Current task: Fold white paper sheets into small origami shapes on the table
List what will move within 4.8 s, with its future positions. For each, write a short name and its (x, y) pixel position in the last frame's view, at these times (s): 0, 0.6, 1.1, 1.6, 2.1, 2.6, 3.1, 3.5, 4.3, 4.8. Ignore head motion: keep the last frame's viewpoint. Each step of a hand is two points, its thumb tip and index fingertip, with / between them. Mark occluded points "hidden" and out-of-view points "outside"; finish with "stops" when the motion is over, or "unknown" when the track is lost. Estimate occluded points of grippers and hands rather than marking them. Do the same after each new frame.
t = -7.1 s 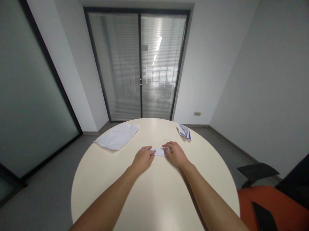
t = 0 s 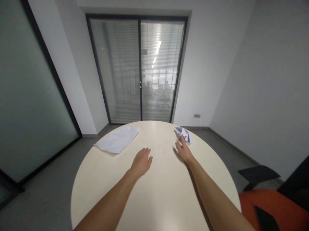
creased white paper sheet: (117, 139) (117, 139) (117, 139) (119, 139) (129, 144) (129, 145) (138, 149) (149, 158) (155, 164) (154, 162)
left hand: (151, 157)/(151, 150) (152, 157)/(151, 150) (152, 157)/(151, 150) (139, 151)/(132, 145) (151, 154)/(146, 155) (151, 154)/(147, 155) (154, 153)/(150, 158) (156, 166)/(154, 155) (151, 162)/(147, 153) (151, 156)/(148, 149)
right hand: (176, 143)/(181, 133) (174, 145)/(179, 135) (174, 147)/(173, 140) (170, 151)/(167, 148) (171, 148)/(173, 138) (172, 147)/(177, 136) (171, 147)/(171, 142) (157, 153)/(153, 147) (157, 157)/(165, 148) (156, 156)/(159, 147)

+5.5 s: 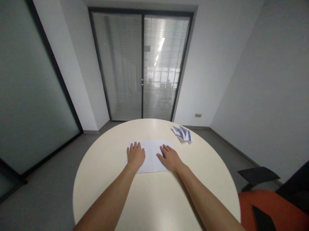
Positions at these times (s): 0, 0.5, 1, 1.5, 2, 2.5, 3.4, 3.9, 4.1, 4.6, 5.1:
creased white paper sheet: (152, 156) (152, 156) (151, 151) (153, 152) (161, 136) (153, 146) (155, 164) (156, 159) (157, 158) (158, 154) (155, 149)
left hand: (143, 149)/(139, 143) (145, 154)/(146, 146) (147, 153)/(145, 149) (149, 154)/(145, 146) (147, 144)/(143, 138) (133, 134)/(139, 136) (152, 161)/(153, 153) (156, 159)/(151, 148) (156, 158)/(151, 148) (158, 164)/(157, 151) (155, 160)/(153, 150)
right hand: (158, 154)/(161, 146) (166, 148)/(166, 146) (160, 153)/(159, 147) (167, 148)/(168, 140) (176, 137)/(176, 133) (171, 143)/(170, 137) (167, 146)/(165, 139) (158, 157)/(156, 149) (160, 156)/(159, 148) (163, 153)/(162, 146) (161, 155)/(159, 149)

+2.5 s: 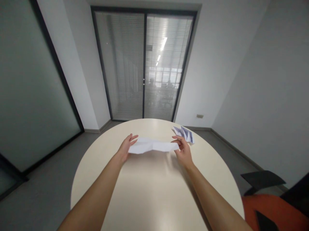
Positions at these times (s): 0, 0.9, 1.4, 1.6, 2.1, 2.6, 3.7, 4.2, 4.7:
creased white paper sheet: (154, 146) (155, 166) (157, 161) (157, 160) (158, 156) (156, 150) (155, 147) stops
left hand: (132, 134)/(139, 136) (152, 162)/(153, 154) (156, 160)/(152, 149) (156, 160)/(151, 149) (158, 165)/(157, 152) (155, 161)/(154, 151) (156, 165)/(155, 153) (150, 159)/(151, 152) (146, 153)/(148, 149)
right hand: (172, 144)/(172, 138) (168, 147)/(166, 140) (158, 159)/(157, 150) (160, 157)/(160, 148) (163, 154)/(163, 147) (161, 157)/(159, 150) (161, 167)/(159, 154) (164, 157)/(161, 153) (168, 150)/(168, 151)

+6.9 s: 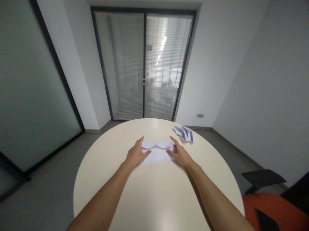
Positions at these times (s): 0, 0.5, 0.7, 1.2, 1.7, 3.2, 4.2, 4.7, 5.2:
creased white paper sheet: (157, 152) (157, 151) (157, 152) (158, 153) (159, 158) (157, 154) (157, 148) (160, 144) (161, 149)
left hand: (149, 151)/(143, 137) (145, 152)/(148, 146) (149, 153)/(153, 155) (153, 162)/(155, 152) (160, 167)/(158, 152) (160, 165)/(156, 150) (155, 154)/(154, 149) (146, 147)/(150, 143) (145, 142)/(143, 135)
right hand: (168, 151)/(171, 137) (167, 155)/(167, 147) (167, 156)/(166, 147) (167, 156)/(166, 145) (161, 155)/(160, 148) (161, 161)/(159, 151) (168, 151)/(165, 150) (172, 142)/(173, 145) (176, 139)/(177, 135)

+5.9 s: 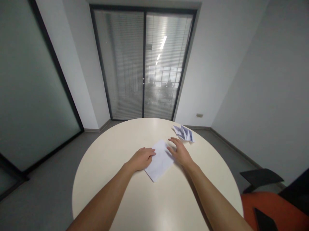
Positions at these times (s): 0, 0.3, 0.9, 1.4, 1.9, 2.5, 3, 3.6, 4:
creased white paper sheet: (159, 159) (158, 154) (157, 157) (156, 154) (156, 152) (154, 151) stops
left hand: (152, 157)/(158, 155) (155, 157)/(156, 155) (159, 166)/(157, 151) (156, 158)/(154, 148) (152, 155)/(150, 147) (145, 150)/(146, 144) (149, 154)/(149, 147) (150, 154)/(150, 147) (155, 162)/(154, 151)
right hand: (168, 147)/(168, 140) (161, 155)/(158, 150) (162, 156)/(158, 149) (157, 157)/(154, 148) (162, 153)/(159, 147) (161, 156)/(160, 148) (164, 154)/(164, 146) (157, 167)/(156, 150) (161, 164)/(158, 155)

